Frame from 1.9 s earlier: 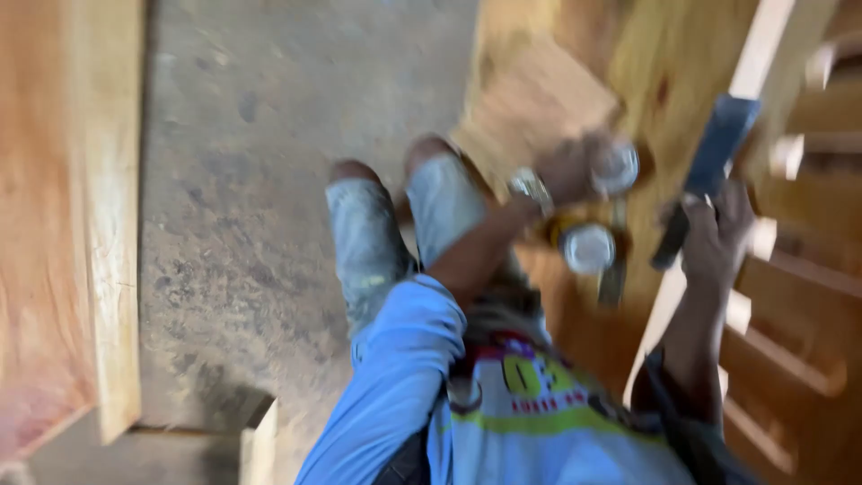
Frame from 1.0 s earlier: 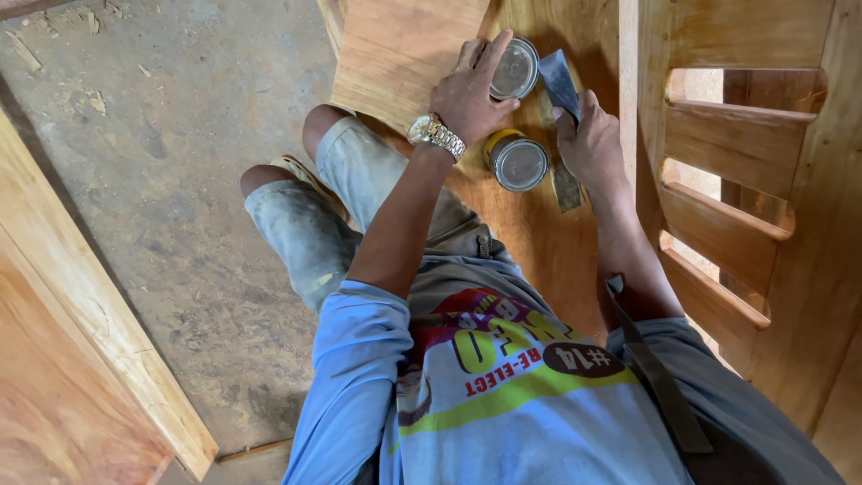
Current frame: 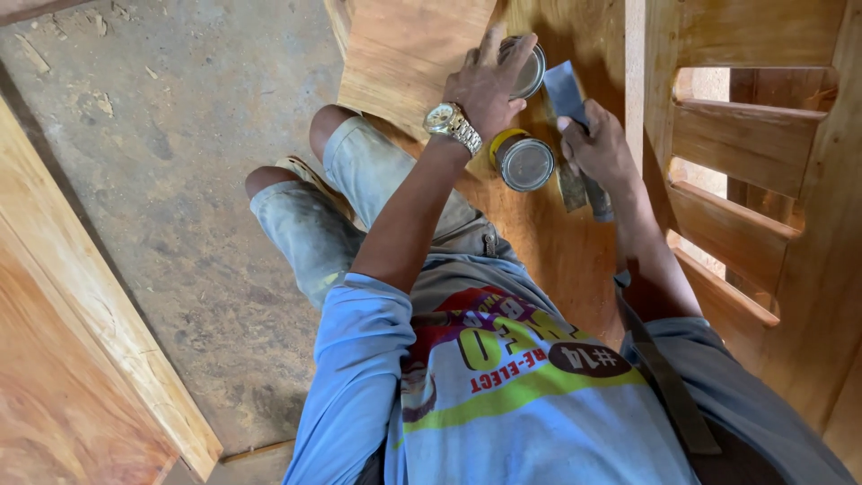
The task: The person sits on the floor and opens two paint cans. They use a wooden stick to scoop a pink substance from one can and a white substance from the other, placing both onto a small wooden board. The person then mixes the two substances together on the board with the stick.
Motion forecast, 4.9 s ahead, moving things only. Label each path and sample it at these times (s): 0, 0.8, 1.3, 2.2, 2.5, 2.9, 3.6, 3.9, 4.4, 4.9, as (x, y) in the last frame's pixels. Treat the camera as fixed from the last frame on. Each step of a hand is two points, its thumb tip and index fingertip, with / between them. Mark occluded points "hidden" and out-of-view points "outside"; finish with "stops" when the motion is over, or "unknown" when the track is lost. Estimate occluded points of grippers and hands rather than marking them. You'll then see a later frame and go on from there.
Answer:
metal lid with pink underside: (520, 67) (529, 67) (472, 13) outside outside hidden hidden hidden hidden hidden
wide chisel with dark handle: (578, 137) (576, 135) (574, 129) (596, 91) (575, 25) (574, 40) (569, 238) (566, 238) (564, 235) (559, 230)
left hand: (521, 106)/(531, 30) (528, 83)/(525, 31) (538, 93)/(533, 16) outside outside (432, 47)/outside (531, 202)/(541, 138) (532, 203)/(540, 139) (535, 201)/(539, 138) (541, 195)/(552, 145)
right hand: (556, 120)/(567, 126) (557, 118)/(567, 128) (559, 117)/(578, 120) (576, 85)/(599, 57) (564, 35)/outside (564, 46)/(589, 15) (561, 216)/(571, 208) (558, 212)/(568, 209) (556, 208)/(560, 213) (553, 207)/(556, 200)

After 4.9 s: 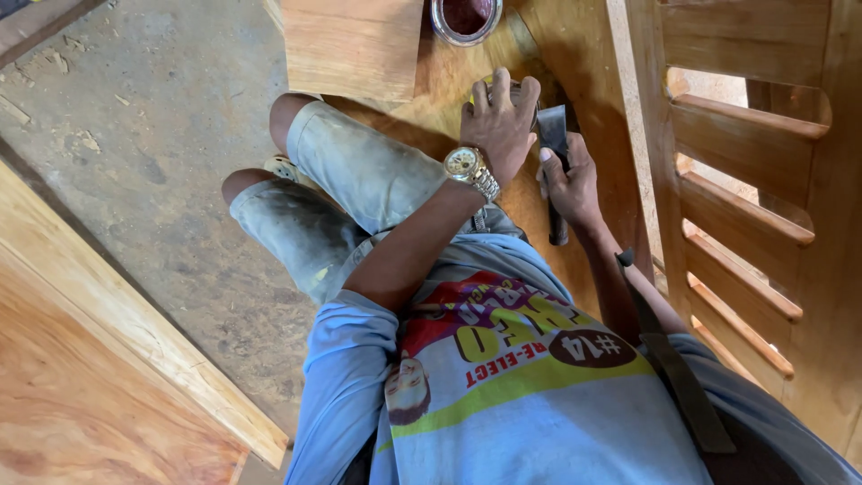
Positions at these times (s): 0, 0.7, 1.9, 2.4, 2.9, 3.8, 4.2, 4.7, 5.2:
blue-labelled can of pink paste: (466, 12) (466, 12) (466, 12) (466, 12) (466, 12) (469, 15) (364, 67) (335, 71) (354, 86)
metal lid with white underside: (515, 104) (495, 114) outside hidden hidden hidden hidden hidden hidden
flat tapered wooden stick: (539, 65) (539, 65) (539, 65) (539, 65) (537, 73) (563, 70) (471, 70) (397, 44) (417, 68)
left hand: (530, 140)/(529, 81) (516, 135)/(492, 80) outside outside (354, 86)/(292, 44) (494, 52)/outside (394, 108)/(334, 23) (351, 105)/(311, 19) (367, 113)/(347, 43)
right hand: (543, 151)/(546, 143) (545, 151)/(547, 145) (538, 166)/(552, 146) (549, 131)/(572, 110) (552, 124)/(573, 102) (589, 118)/(610, 76) (516, 87)/(500, 63) (405, 46)/(383, 37) (418, 83)/(396, 51)

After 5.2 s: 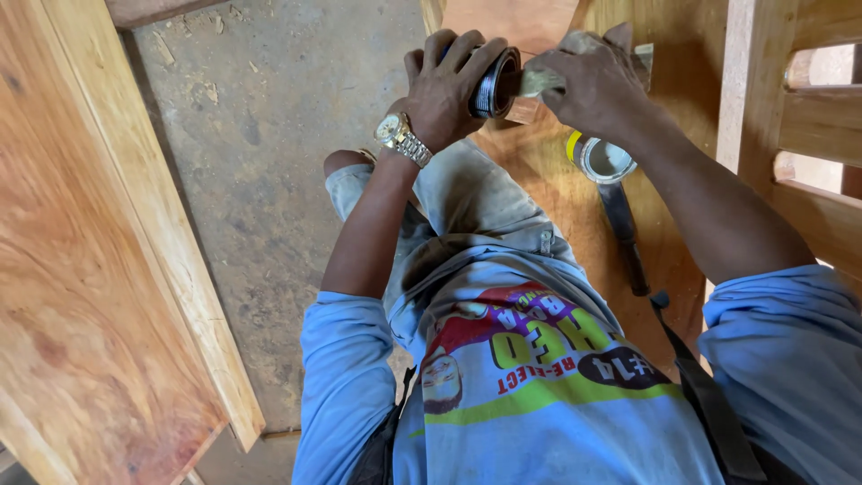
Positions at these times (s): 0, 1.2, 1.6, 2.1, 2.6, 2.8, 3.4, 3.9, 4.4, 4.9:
blue-labelled can of pink paste: (490, 84) (463, 75) (466, 69) (465, 69) (461, 70) (460, 70) (467, 67) (468, 66) (471, 63) (405, 67)
flat tapered wooden stick: (559, 78) (577, 69) (578, 52) (551, 70) (545, 103) (544, 105) (545, 103) (550, 95) (557, 86) (571, 83)
left hand: (487, 114)/(503, 43) (477, 112)/(462, 37) (486, 110)/(456, 32) (489, 105)/(450, 33) (487, 105)/(442, 36) (484, 107)/(442, 35) (491, 104)/(452, 32) (494, 102)/(449, 33) (499, 99)/(457, 31) (441, 92)/(378, 42)
right hand: (545, 98)/(534, 65) (573, 98)/(576, 52) (588, 76)/(587, 44) (568, 80)/(568, 59) (555, 125)/(551, 93) (552, 110)/(545, 108) (554, 101)/(543, 103) (552, 105)/(545, 95) (568, 87)/(541, 84) (564, 93)/(564, 67)

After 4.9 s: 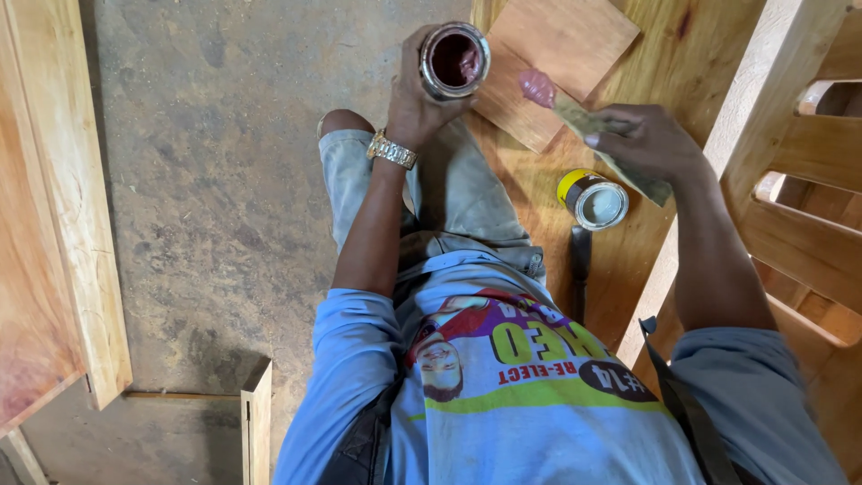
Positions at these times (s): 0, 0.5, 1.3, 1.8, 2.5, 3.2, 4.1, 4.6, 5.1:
blue-labelled can of pink paste: (453, 63) (446, 73) (456, 77) (456, 83) (506, 98) (514, 92) (503, 82) (498, 125) (500, 135)
flat tapered wooden stick: (597, 135) (577, 113) (596, 111) (606, 112) (603, 147) (587, 129) (603, 99) (627, 100) (617, 119)
left hand: (477, 100)/(434, 27) (474, 108)/(427, 40) (482, 114)/(436, 45) (481, 118)/(435, 50) (512, 124)/(499, 53) (506, 120)/(514, 50) (510, 126)/(496, 43) (502, 149)/(512, 81) (504, 176)/(512, 92)
right hand: (589, 141)/(590, 117) (583, 124)/(580, 102) (590, 128)/(589, 97) (600, 127)/(608, 95) (614, 139)/(599, 119) (587, 147)/(583, 117) (623, 120)/(614, 68) (638, 117)/(623, 70) (595, 134)/(569, 125)

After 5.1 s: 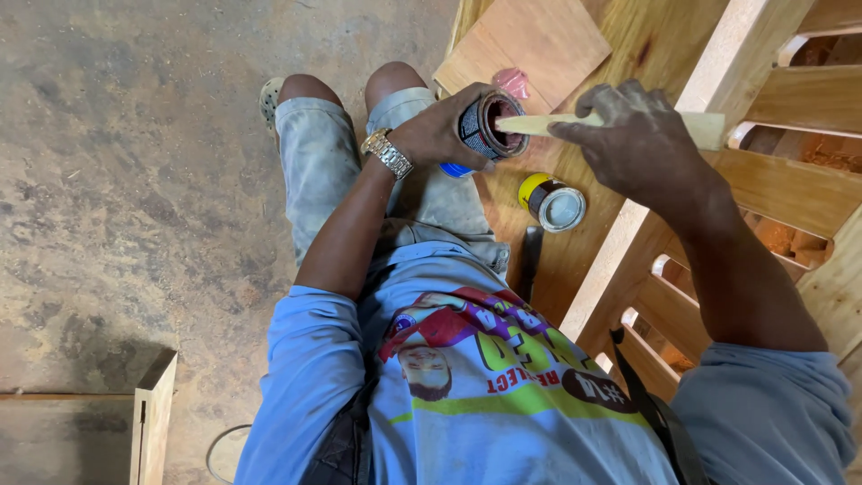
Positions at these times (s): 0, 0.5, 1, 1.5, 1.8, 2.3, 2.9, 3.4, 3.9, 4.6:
blue-labelled can of pink paste: (485, 129) (491, 132) (471, 117) (412, 61) (465, 89) (493, 104) (493, 57) (609, 97) (600, 134) (595, 137)
flat tapered wooden stick: (603, 128) (621, 117) (670, 93) (615, 99) (600, 125) (601, 136) (650, 121) (659, 202) (643, 215) (632, 197)
left hand: (486, 171)/(501, 88) (485, 177)/(511, 96) (468, 163)/(486, 76) (437, 115)/(406, 22) (479, 142)/(463, 49) (496, 143)/(492, 56) (503, 103)/(477, 16) (591, 129)/(596, 70) (585, 161)/(606, 101) (530, 208)/(535, 200)
right hand: (582, 139)/(558, 128) (604, 147)/(572, 134) (639, 115)/(604, 110) (629, 112)/(622, 83) (621, 137)/(613, 100) (617, 151)/(606, 114) (660, 131)/(657, 105) (647, 216)/(664, 200) (628, 224)/(655, 213) (626, 207)/(631, 190)

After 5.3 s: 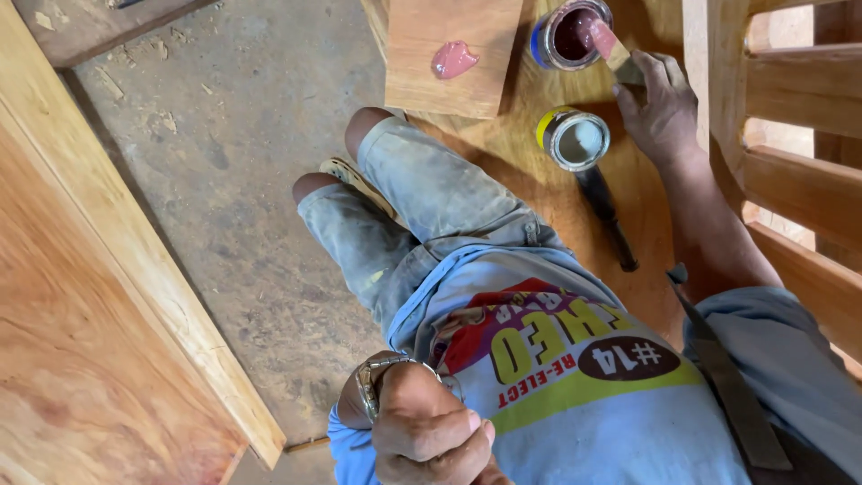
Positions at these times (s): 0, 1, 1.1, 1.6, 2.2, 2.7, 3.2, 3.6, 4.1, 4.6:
left hand: (513, 402)/(512, 403) (557, 451)/(594, 400) (544, 442)/(587, 398) (513, 443)/(556, 416) (440, 156)/(424, 147) (519, 177)/(514, 134) (576, 173)/(581, 100) (573, 172)/(578, 110) (563, 162)/(558, 100) (567, 157)/(553, 95)
right hand: (620, 90)/(640, 59) (617, 91)/(633, 60) (617, 95)/(639, 62) (642, 90)/(666, 49) (660, 139)/(673, 158) (666, 147)/(667, 141) (653, 176)/(653, 171) (667, 145)/(667, 137) (673, 79)/(686, 65) (635, 105)/(667, 53)

